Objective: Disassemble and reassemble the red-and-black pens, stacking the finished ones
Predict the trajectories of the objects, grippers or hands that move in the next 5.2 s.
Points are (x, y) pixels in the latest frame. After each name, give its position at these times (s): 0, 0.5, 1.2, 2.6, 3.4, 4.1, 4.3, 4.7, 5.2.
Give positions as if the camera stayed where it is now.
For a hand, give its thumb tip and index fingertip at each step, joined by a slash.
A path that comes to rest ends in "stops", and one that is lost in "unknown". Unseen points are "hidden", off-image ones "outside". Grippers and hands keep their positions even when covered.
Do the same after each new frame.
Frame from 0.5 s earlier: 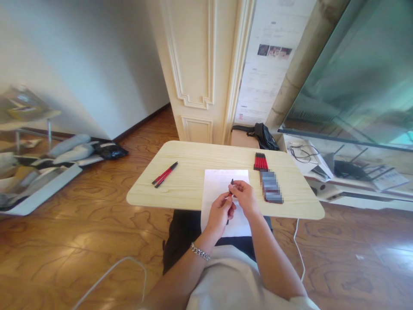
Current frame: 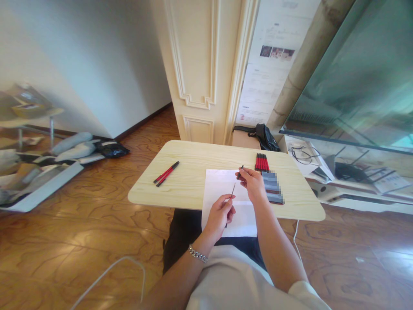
red-and-black pen (red barrel): (228, 211) (222, 208) (229, 211) (227, 210) (230, 207) (229, 207) (231, 205) (232, 201) (247, 185)
black pen grip tip: (241, 171) (225, 183) stops
thin ink refill: (233, 189) (222, 188) (232, 187) (235, 181) (238, 183) stops
left hand: (233, 200)/(236, 197) (225, 197)/(227, 194) (232, 199)/(235, 197) stops
right hand: (242, 170)/(239, 170) (226, 185)/(227, 186) (237, 175)/(234, 180) (236, 181)/(237, 183) (235, 192)/(229, 194) (241, 188)/(238, 182) (244, 186)/(241, 181) (234, 205)/(234, 205) (247, 187)/(248, 187)

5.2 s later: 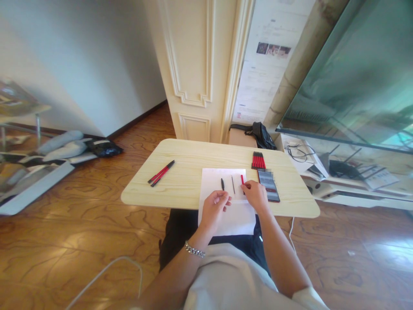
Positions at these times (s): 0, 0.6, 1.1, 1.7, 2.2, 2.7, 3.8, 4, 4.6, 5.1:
red-and-black pen (red barrel): (243, 183) (243, 184) (243, 184) (243, 179) (234, 191) (223, 196) (227, 199) stops
left hand: (229, 194)/(228, 195) (214, 194)/(214, 194) (213, 190)/(213, 189) (221, 194)/(220, 193) (231, 193)/(233, 185) (228, 193)/(231, 191) (234, 198)/(237, 195) (234, 200)/(238, 197) (234, 200)/(238, 199) (232, 199)/(233, 196)
right hand: (243, 185)/(244, 185) (250, 190)/(246, 189) (248, 182)/(246, 184) (242, 178)/(244, 182) (237, 186)/(234, 188) (243, 186)/(241, 181) (236, 190)/(233, 189) (237, 191)/(233, 191) (237, 194)/(231, 191) (232, 180)/(237, 182)

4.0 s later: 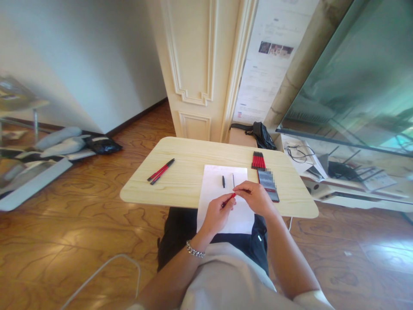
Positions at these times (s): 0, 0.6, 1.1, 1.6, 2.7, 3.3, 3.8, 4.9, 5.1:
red-and-black pen (red barrel): (228, 200) (228, 200) (225, 199) (225, 198) (226, 200) (220, 199) (216, 196) (220, 198) (220, 198)
thin ink refill: (233, 181) (233, 181) (234, 181) (242, 172) (231, 189) (224, 187) (218, 184) (225, 185) (225, 185)
left hand: (235, 200)/(238, 197) (234, 200)/(238, 198) (232, 199)/(234, 195) (232, 199)/(233, 193) (234, 201)/(236, 198) (228, 198)/(229, 194) (223, 196)/(224, 192) (227, 197)/(228, 193) unknown
right hand: (237, 191)/(234, 191) (237, 194)/(231, 191) (233, 180)/(237, 182) (244, 170)/(244, 170) (235, 190)/(234, 190) (232, 184)/(230, 183) (226, 178)/(225, 178) (233, 171)/(231, 169) (233, 171)/(231, 170)

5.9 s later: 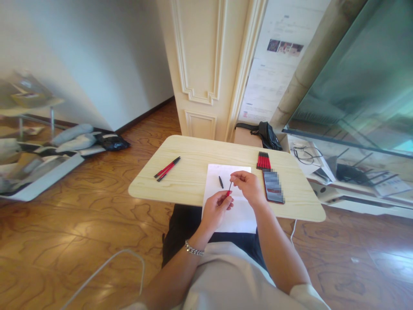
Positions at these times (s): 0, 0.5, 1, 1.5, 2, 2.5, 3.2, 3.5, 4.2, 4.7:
red-and-black pen (red barrel): (225, 196) (222, 196) (223, 196) (225, 197) (225, 197) (226, 210) (228, 200) (228, 208) stops
black pen grip tip: (221, 182) (221, 182) (232, 170) (235, 172) (229, 185) (233, 186) (235, 187) (234, 190) (235, 190) (235, 193)
left hand: (232, 197)/(232, 193) (228, 196)/(228, 192) (229, 196)/(230, 193) (231, 197)/(232, 194) (232, 197)/(233, 194) (230, 199)/(235, 202) (234, 201)/(232, 201) (234, 199)/(236, 201) stops
right hand: (232, 178)/(231, 176) (223, 178)/(224, 179) (237, 166)/(236, 164) (238, 167)/(238, 165) (232, 180)/(232, 178) (236, 185)/(233, 184) (231, 188)/(235, 193) (237, 185)/(233, 185) stops

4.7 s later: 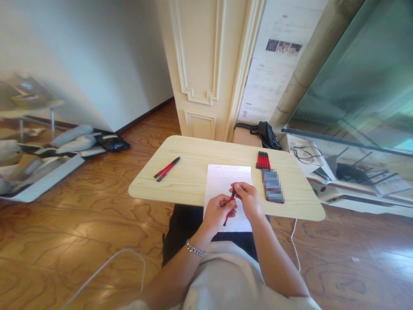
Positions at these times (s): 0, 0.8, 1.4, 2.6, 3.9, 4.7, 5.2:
red-and-black pen (red barrel): (229, 209) (230, 208) (233, 189) (255, 187) (255, 167) stops
black pen grip tip: (234, 192) (233, 189) (219, 181) (246, 194) (243, 166) stops
left hand: (235, 201)/(235, 202) (235, 199)/(235, 201) (232, 185)/(235, 186) (221, 189)/(221, 185) (234, 181)/(235, 175) stops
right hand: (236, 185)/(232, 185) (236, 185)/(231, 185) (240, 191)/(237, 182) (271, 173)/(265, 179) (251, 161)/(253, 167) (244, 169)/(243, 171) (250, 163)/(247, 167)

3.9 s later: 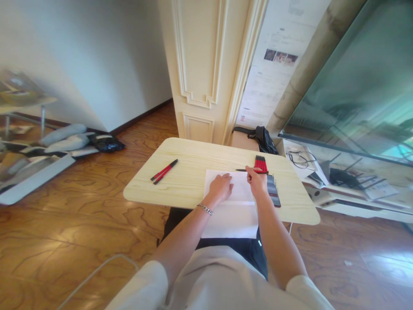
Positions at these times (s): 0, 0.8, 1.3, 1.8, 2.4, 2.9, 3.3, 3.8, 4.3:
red-and-black pen (red barrel): (253, 171) (250, 173) (252, 171) (259, 181) (257, 179) (238, 191) (245, 195) (274, 164) (269, 166)
black pen grip tip: (241, 170) (239, 173) (242, 172) (247, 190) (245, 186) (223, 183) (236, 181) (273, 157) (267, 160)
left hand: (232, 185)/(233, 179) (233, 184)/(234, 179) (232, 184)/(233, 178) (230, 183)/(232, 178) (249, 202)/(250, 198) (232, 187)/(235, 187) (243, 188)/(246, 187) (238, 188)/(238, 183) (231, 191)/(231, 187)
right hand: (250, 165)/(251, 171) (242, 172)/(241, 174) (248, 167)/(245, 171) (275, 172)/(260, 179) (274, 170)/(270, 170) (250, 200)/(246, 194) (249, 200)/(246, 196) (274, 167)/(274, 167) (271, 169)/(272, 170)

